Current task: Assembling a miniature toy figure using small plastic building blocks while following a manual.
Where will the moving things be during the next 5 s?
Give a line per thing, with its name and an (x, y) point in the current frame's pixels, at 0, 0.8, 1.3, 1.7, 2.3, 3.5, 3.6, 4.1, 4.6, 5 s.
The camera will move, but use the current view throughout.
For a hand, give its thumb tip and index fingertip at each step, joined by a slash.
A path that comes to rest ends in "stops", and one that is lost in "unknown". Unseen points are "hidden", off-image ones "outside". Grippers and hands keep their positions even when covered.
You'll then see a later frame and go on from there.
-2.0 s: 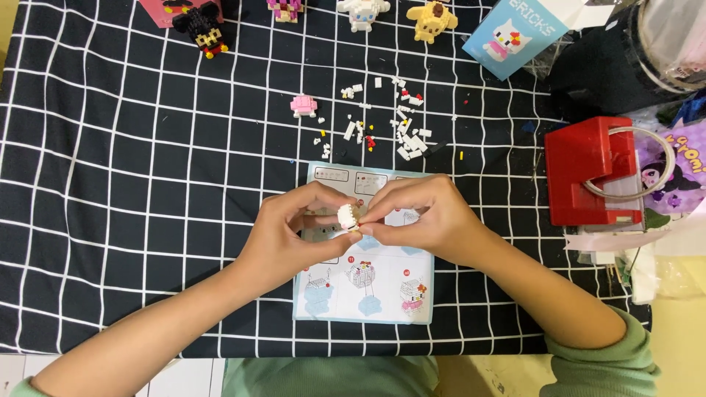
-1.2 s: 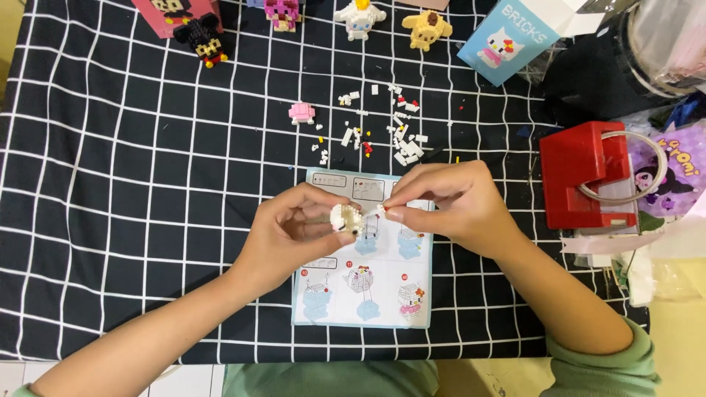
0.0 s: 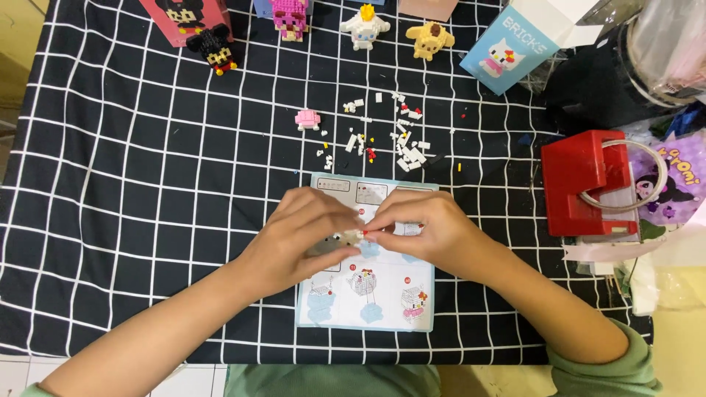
small white and red brick piece: (363, 234) (352, 245) (354, 247) (354, 248) (356, 248) (354, 245) hidden hidden hidden hidden
left hand: (358, 251)/(362, 229) (341, 260)/(349, 255) (349, 253)/(353, 245) (349, 252)/(352, 246) (351, 253)/(354, 247) (355, 253)/(354, 241) (346, 241)/(343, 231) (347, 233)/(351, 227) (354, 251)/(356, 249) (332, 251)/(353, 220)
right hand: (375, 234)/(363, 233) (357, 248)/(348, 250) (359, 252)/(349, 246) (363, 248)/(353, 251) (365, 246)/(356, 252) (361, 244)/(356, 246) (372, 234)/(364, 236) (382, 214)/(373, 214) (364, 249)/(356, 241) (362, 244)/(354, 240)

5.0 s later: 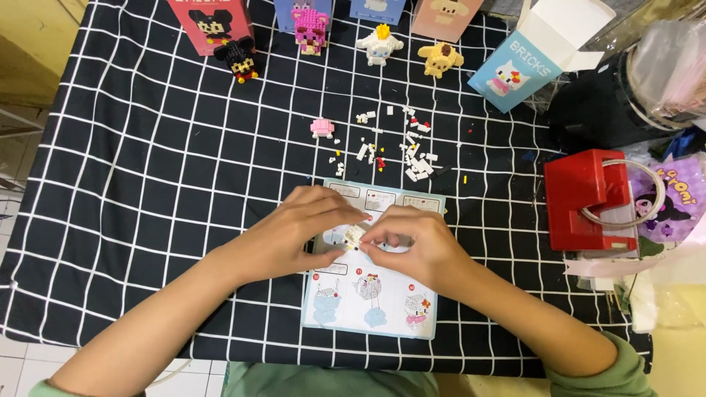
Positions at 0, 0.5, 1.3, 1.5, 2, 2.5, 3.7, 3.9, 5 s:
white brick cat head: (353, 238) (358, 239) (355, 237) (362, 238) (376, 242) (371, 225) (350, 201) stops
left hand: (341, 253)/(362, 224) (356, 255)/(367, 226) (357, 256)/(361, 225) (357, 255)/(358, 226) (371, 259)/(382, 238) (370, 237)/(376, 224) (344, 220)/(346, 204) (343, 222)/(344, 207) (342, 224)/(341, 210)
right hand: (369, 247)/(362, 243) (364, 249)/(365, 253) (367, 244)/(376, 257) (389, 242)/(380, 226) (382, 251)/(379, 233) (385, 234)/(378, 217) (391, 273)/(383, 246) stops

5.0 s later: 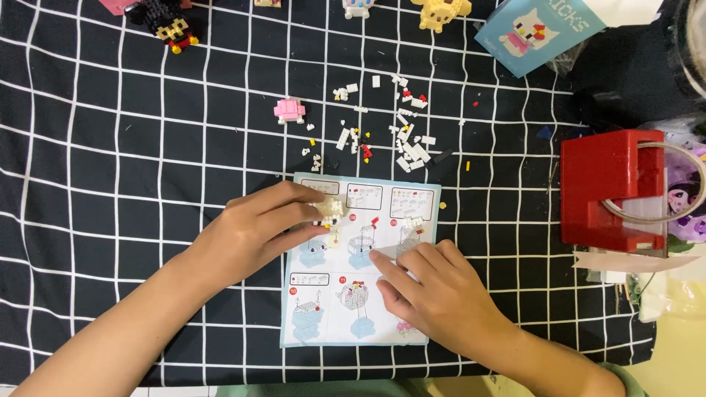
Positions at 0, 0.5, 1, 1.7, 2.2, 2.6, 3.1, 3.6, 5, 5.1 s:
white brick cat head: (331, 213) (327, 215) (330, 224) (323, 227) (324, 226) (325, 227) (324, 228) (325, 227) (328, 233) (329, 234)
small white brick: hidden hidden hidden (405, 156) (410, 210) (406, 224) hidden hidden hidden hidden
left hand: (321, 235)/(318, 220) (324, 243)/(319, 224) (328, 241)/(333, 232) (319, 240)/(324, 220) (317, 243)/(322, 217) (321, 243)/(324, 216) (320, 242)/(321, 219) (321, 243)/(322, 218) (325, 254)/(322, 225) (325, 254)/(322, 227)
right hand: (381, 278)/(374, 255) (412, 242)/(410, 223) (445, 177)/(434, 167) (413, 160)/(410, 159) (421, 222)/(415, 224) (418, 234)/(416, 231) (404, 272)/(399, 273) (397, 278)/(397, 282) (400, 272)/(398, 275) (401, 272)/(397, 275)

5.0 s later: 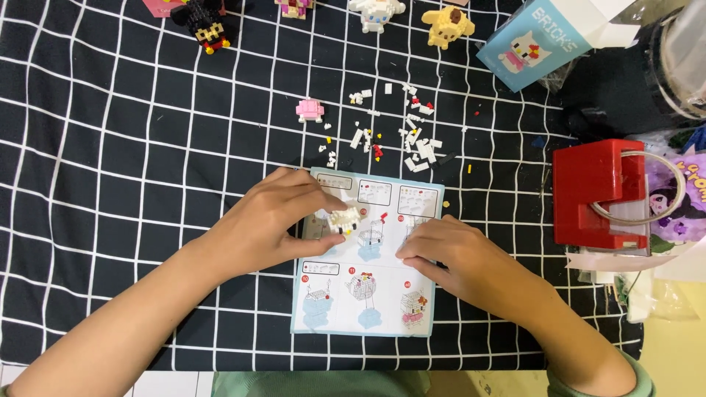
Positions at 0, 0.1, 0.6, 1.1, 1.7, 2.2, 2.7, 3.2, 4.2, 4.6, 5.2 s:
right hand: (408, 263)/(406, 266) (409, 263)/(405, 266) (405, 262)/(402, 263) (403, 263)/(398, 261) (402, 263)/(398, 263) (406, 261)/(400, 264) (402, 261)/(397, 260) (402, 260)/(397, 264) (396, 258)/(393, 260) (360, 230)/(357, 232) (355, 229)/(352, 230)

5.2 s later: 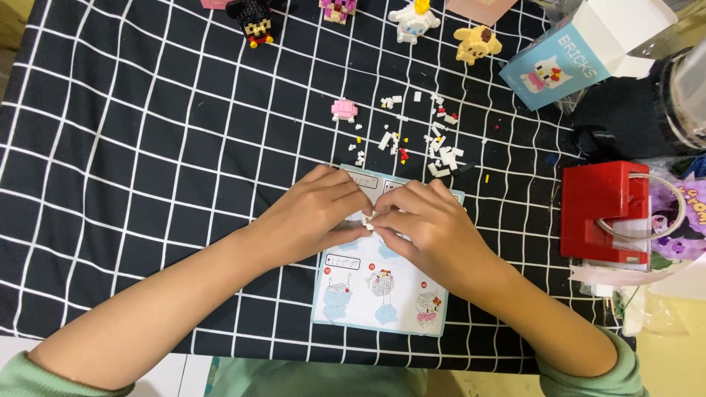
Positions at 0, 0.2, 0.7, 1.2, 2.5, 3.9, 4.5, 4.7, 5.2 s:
white brick cat head: (367, 222) (367, 222) (368, 220) (379, 215) stops
right hand: (381, 226)/(378, 227) (382, 226)/(378, 230) (382, 226)/(380, 229) (430, 223)/(420, 220) (451, 231)/(446, 226) (439, 232)/(437, 222) stops

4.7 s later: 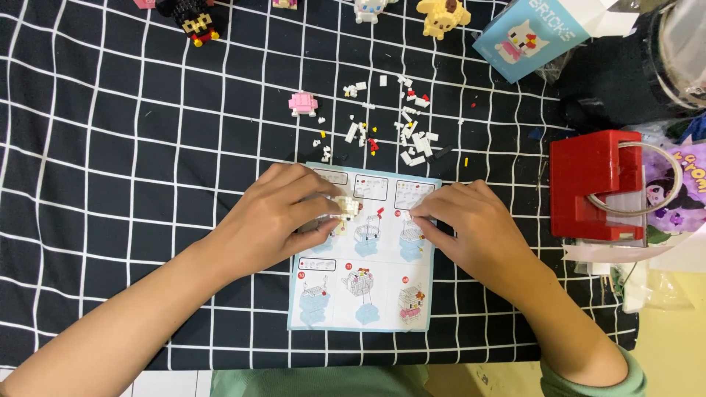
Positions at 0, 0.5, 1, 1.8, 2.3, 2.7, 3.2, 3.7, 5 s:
right hand: (419, 224)/(415, 218) (420, 224)/(414, 219) (417, 224)/(412, 217) (388, 271)/(374, 243) stops

